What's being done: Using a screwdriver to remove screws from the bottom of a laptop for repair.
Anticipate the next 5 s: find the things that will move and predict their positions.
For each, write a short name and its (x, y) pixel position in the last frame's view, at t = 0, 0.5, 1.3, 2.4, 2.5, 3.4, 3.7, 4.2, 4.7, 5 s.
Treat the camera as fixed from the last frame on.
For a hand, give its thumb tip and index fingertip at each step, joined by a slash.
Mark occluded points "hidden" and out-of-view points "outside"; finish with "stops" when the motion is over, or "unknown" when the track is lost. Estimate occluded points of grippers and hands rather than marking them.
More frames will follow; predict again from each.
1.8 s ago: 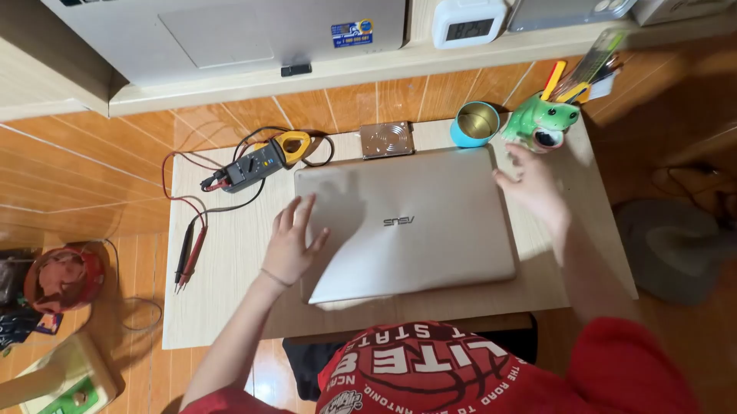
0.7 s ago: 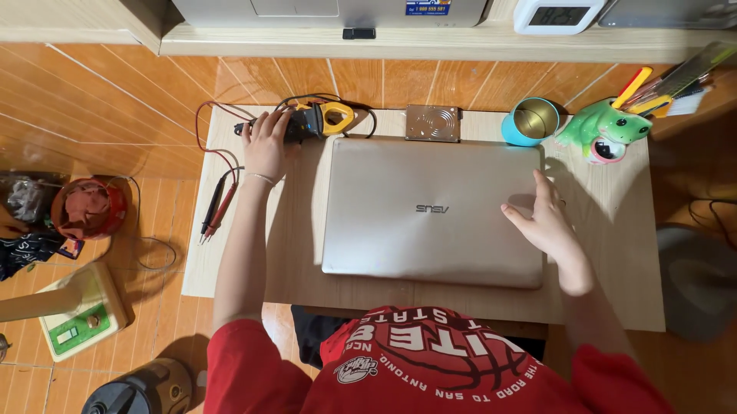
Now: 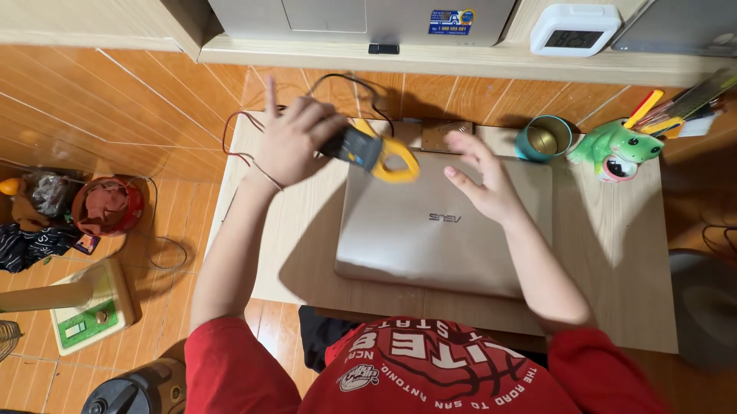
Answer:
black and yellow clamp meter: (355, 146) (444, 182) (445, 193) (298, 171) (294, 167) (327, 156) stops
translucent green ruler: (697, 97) (697, 97) (697, 97) (697, 97) (697, 97) (697, 97) (697, 97) (697, 97) (685, 118) (674, 118)
left hand: (332, 147)/(343, 120) (408, 179)/(416, 155) (440, 197)/(437, 185) (294, 141)/(286, 124) (290, 141)/(281, 126) (381, 206)/(365, 173) (380, 199)/(364, 167) (438, 180)/(434, 142) (623, 114)/(631, 104) (654, 108)/(679, 100)
right hand: (447, 169)/(460, 129) (443, 227)/(431, 207) (440, 244)/(432, 222) (404, 250)/(401, 214) (406, 251)/(400, 222) (536, 221)/(567, 199) (617, 134)/(702, 121) (614, 142)/(684, 114) (641, 137)/(680, 111) (639, 132)/(687, 106)

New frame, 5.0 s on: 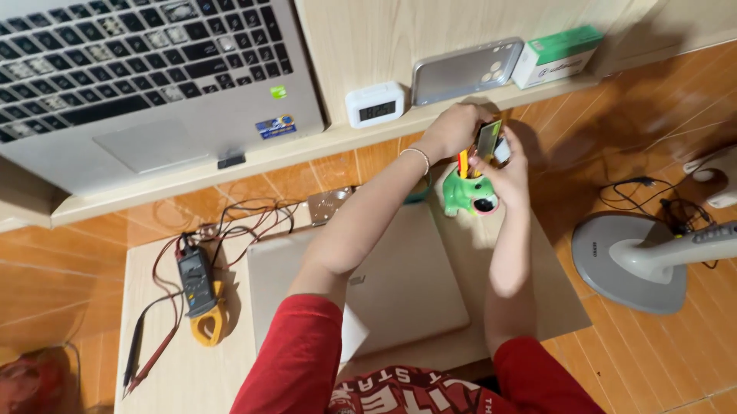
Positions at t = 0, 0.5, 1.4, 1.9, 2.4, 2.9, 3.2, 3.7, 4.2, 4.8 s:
yellow and red screwdriver: (463, 164) (463, 164) (463, 164) (463, 164) (463, 164) hidden hidden hidden (467, 123) (360, 216)
yellow and blue screwdriver: (474, 157) (474, 157) (474, 157) (474, 157) (474, 157) (478, 162) (477, 164) (471, 165) (478, 135) (370, 199)
translucent green ruler: (488, 140) (482, 146) (477, 156) (479, 154) (490, 151) (511, 133) (510, 135) (511, 120) (512, 119) (508, 124)
left hand: (472, 137)/(487, 125) (489, 138)/(493, 134) (494, 152)/(484, 140) (474, 127)/(495, 112) (468, 153)/(475, 149) (476, 177)/(484, 147) (474, 178)/(481, 152) (474, 165)/(478, 151) (472, 127)/(471, 111) (339, 212)/(337, 197)
right hand: (472, 158)/(498, 126) (490, 161)/(501, 133) (501, 159)/(504, 138) (474, 171)/(501, 128) (469, 170)/(505, 124) (479, 152)/(493, 127) (481, 151)/(491, 127) (481, 150)/(492, 129) (487, 143)/(491, 126) (500, 144)/(513, 133)

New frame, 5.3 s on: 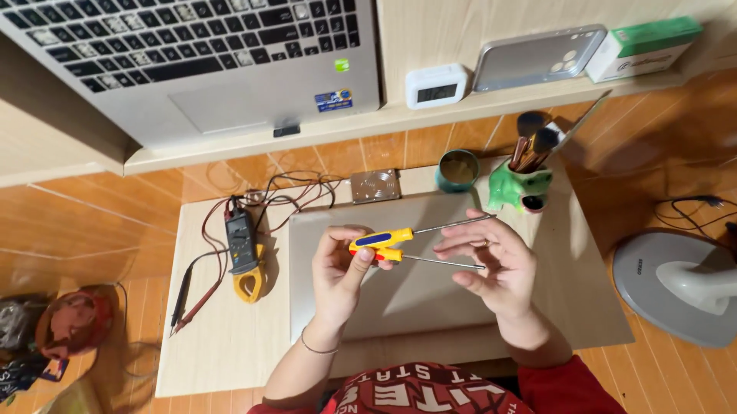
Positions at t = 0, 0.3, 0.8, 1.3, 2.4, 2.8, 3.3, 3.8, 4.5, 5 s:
yellow and red screwdriver: (397, 255) (385, 281) (383, 297) (407, 271) (271, 248) (254, 245) (294, 266) (260, 273) (253, 282) (252, 283)
yellow and blue screwdriver: (395, 237) (386, 269) (375, 284) (257, 289) (265, 285) stops
left hand: (368, 251)/(364, 236) (365, 281)/(358, 269) (363, 298)/(355, 290) (261, 296)/(253, 293) (269, 257)/(266, 255) (256, 251)/(251, 253) (296, 269)/(292, 269) (263, 273)/(261, 269) (276, 281)/(264, 285) (324, 294)/(305, 274)
right hand: (456, 274)/(470, 211) (457, 260)/(448, 243) (437, 255)/(432, 237) (447, 218)/(455, 219) (420, 244)/(424, 217) (478, 250)/(489, 233) (473, 251)/(485, 233) (473, 258)/(482, 238) (461, 318)/(486, 253) (467, 338)/(479, 264)

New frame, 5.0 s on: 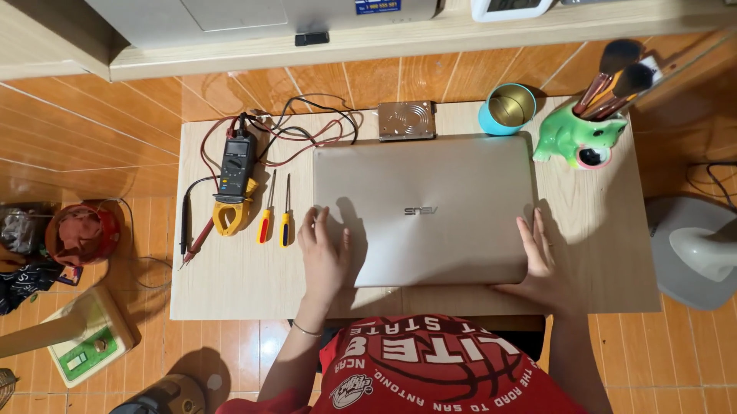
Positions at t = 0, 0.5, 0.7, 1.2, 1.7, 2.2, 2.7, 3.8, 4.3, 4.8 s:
closed silver ASUS laptop: (424, 212) (425, 218) (439, 214) (455, 211) (481, 218) (313, 204) (321, 232) (419, 229) (413, 228) (413, 228)
left hand: (348, 233)/(327, 210) (360, 239)/(332, 212) (375, 240)/(349, 214) (578, 237)/(576, 178) (665, 216)/(616, 186) (214, 240)/(255, 179) (109, 284)/(163, 243) (327, 224)/(300, 217) (263, 153)/(260, 159) outside
right hand: (494, 290)/(521, 216) (585, 252)/(544, 218) (590, 250)/(564, 214) (593, 284)/(645, 194) (626, 308)/(615, 260) (392, 226)/(385, 209) (440, 212)/(429, 209) (494, 211)/(526, 205) (486, 219)/(519, 206) (491, 217)/(522, 203)

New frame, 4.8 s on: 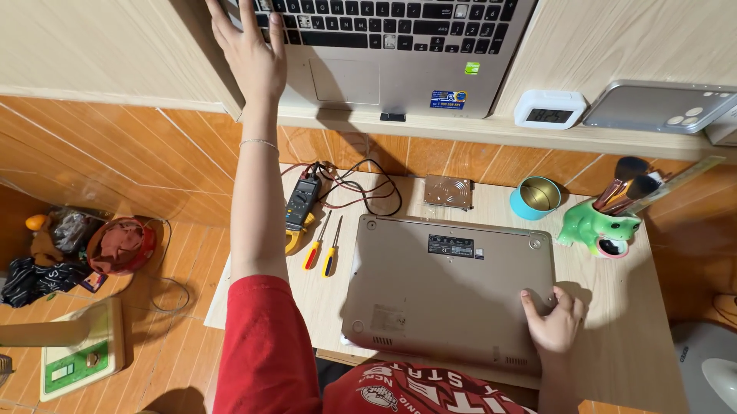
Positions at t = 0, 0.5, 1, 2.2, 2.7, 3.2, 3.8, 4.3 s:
yellow and blue screwdriver: (332, 255) (332, 255) (332, 255) (332, 255) (332, 255) (332, 255) (332, 250) (351, 275)
left hand: (274, 15)/outside (283, 12)/outside (294, 19)/outside (319, 18)/outside unknown
right hand: (525, 296)/(556, 290) (524, 296)/(554, 290) (525, 297)/(555, 290) (526, 297)/(556, 290) (528, 294)/(557, 287) (527, 298)/(556, 287) (490, 298)/(507, 273) (456, 300)/(456, 282)

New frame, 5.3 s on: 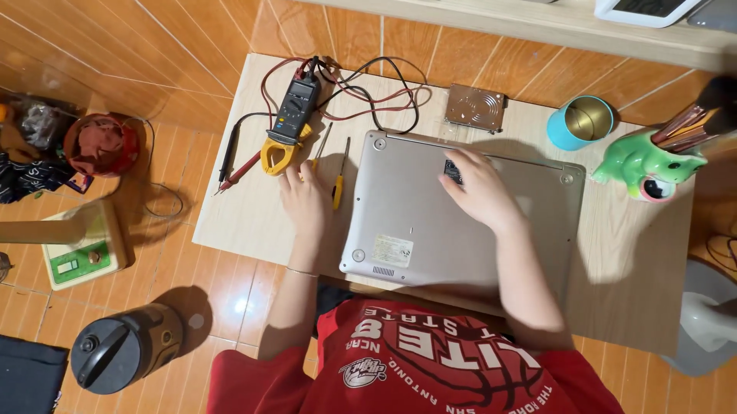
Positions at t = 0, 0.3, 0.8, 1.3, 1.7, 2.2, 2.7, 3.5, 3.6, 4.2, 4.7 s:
yellow and red screwdriver: (314, 163) (311, 162) (321, 129) (345, 115) (365, 118) (365, 119) (369, 90) hidden hidden hidden hidden
left hand: (319, 176)/(312, 163) (308, 173)/(303, 154) (328, 140)/(334, 129) (342, 125)/(343, 122) (351, 126)/(349, 121) (363, 109)/(352, 110) (368, 103)/(367, 98) (366, 103)/(367, 101) (368, 103)/(363, 104) (366, 99)/(367, 99) (375, 105)/(368, 106)
right hand: (441, 178)/(448, 152) (415, 158)/(430, 134) (406, 171)/(433, 136) stops

